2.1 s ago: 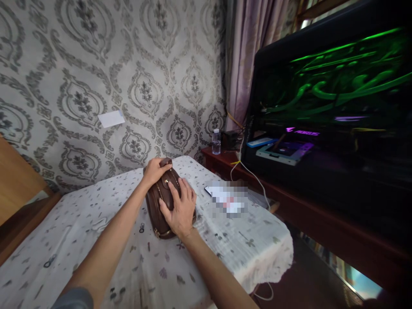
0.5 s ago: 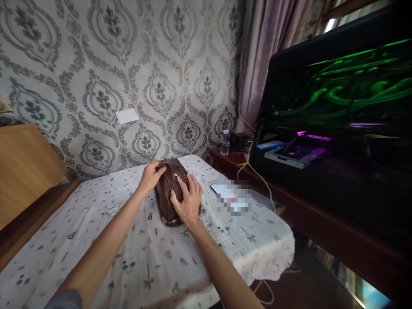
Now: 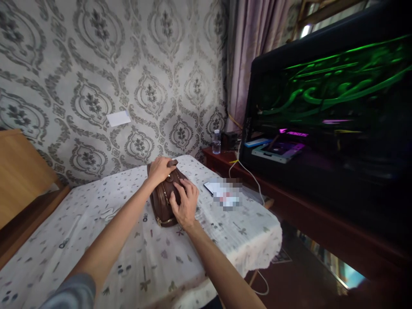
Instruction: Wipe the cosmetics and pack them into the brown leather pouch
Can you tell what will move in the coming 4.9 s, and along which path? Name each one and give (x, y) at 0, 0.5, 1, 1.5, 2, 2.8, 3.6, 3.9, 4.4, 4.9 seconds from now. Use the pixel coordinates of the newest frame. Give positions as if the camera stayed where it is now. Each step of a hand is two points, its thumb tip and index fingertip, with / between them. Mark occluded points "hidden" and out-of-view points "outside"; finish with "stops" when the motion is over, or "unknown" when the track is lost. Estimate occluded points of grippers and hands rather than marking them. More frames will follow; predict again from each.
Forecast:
left hand: (174, 166)/(173, 166) (172, 163)/(171, 168) (174, 165)/(173, 168) (168, 165)/(169, 164) (158, 171)/(157, 173) (156, 173)/(157, 174) (157, 172)/(157, 173) (156, 171)/(156, 174) (159, 177)/(156, 182) (171, 175)/(173, 170)
right hand: (174, 192)/(172, 184) (173, 193)/(171, 185) (173, 192)/(172, 183) (172, 192)/(172, 183) (169, 195)/(165, 187) (171, 197)/(163, 189) (166, 197)/(164, 188) (165, 198)/(168, 186) (166, 198)/(169, 185) (169, 201)/(173, 190)

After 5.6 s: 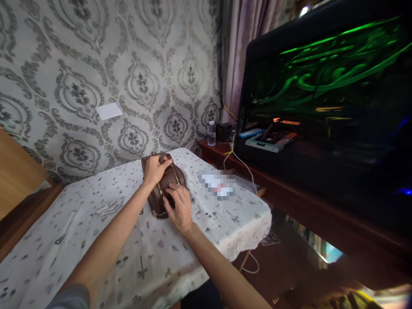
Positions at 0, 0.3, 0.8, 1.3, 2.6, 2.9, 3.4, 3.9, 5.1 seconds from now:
left hand: (171, 160)/(168, 166) (172, 163)/(169, 167) (175, 167)/(173, 170) (163, 170)/(162, 168) (155, 170)/(150, 178) (156, 171)/(150, 180) (158, 176)/(152, 185) (163, 182)/(165, 178) (175, 171)/(172, 176)
right hand: (166, 196)/(163, 191) (165, 196)/(163, 191) (164, 195)/(168, 186) (164, 195)/(170, 184) (164, 195)/(169, 184) (163, 195)/(169, 184) (163, 195)/(169, 184) (166, 195)/(170, 185) (171, 196)/(169, 192)

